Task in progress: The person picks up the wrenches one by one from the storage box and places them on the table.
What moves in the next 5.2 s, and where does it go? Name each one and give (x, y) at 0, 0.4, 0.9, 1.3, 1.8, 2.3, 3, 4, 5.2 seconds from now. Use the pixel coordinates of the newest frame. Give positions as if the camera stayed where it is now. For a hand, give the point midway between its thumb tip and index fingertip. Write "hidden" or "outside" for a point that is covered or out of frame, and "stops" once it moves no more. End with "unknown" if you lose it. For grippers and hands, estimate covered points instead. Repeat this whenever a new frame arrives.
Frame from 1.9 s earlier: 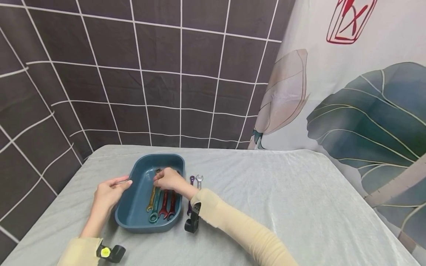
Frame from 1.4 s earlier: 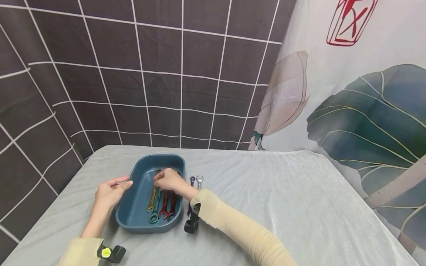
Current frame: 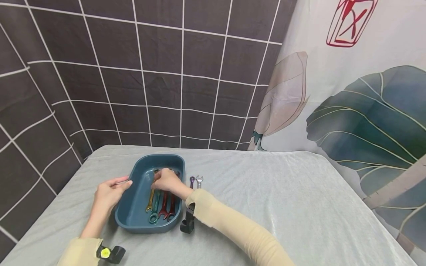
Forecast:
right hand: (154, 184) (151, 186) (153, 188) (152, 189) (151, 192) stops

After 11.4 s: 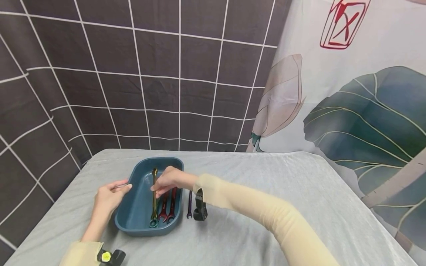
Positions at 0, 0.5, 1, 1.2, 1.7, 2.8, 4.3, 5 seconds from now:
gold wrench: (154, 196) (157, 195) (159, 193) (162, 192) (167, 191) (183, 187) (202, 192) (205, 196)
right hand: (154, 193) (157, 190) (159, 189) (161, 187) (166, 185) (183, 183) (202, 189) (205, 192)

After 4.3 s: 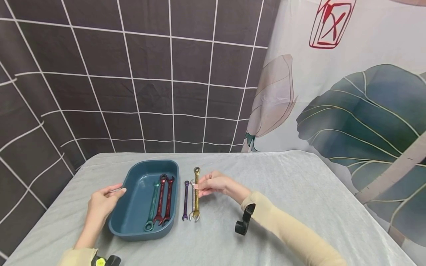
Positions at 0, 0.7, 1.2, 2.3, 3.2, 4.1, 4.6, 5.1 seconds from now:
gold wrench: (196, 194) (200, 197) (201, 199) stops
right hand: (197, 190) (200, 194) (201, 195) (202, 198) (203, 200) (203, 200) (206, 197) (205, 196)

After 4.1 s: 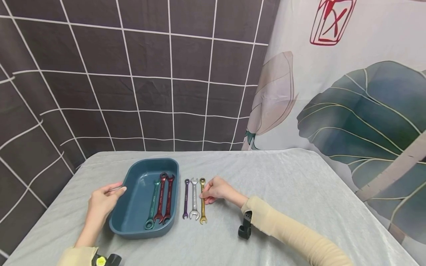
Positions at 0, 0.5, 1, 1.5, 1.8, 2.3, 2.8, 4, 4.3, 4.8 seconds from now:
right hand: (204, 199) (206, 196) (205, 195) (201, 192) (198, 192) (193, 189) (185, 185) (170, 187) (167, 188) (162, 191)

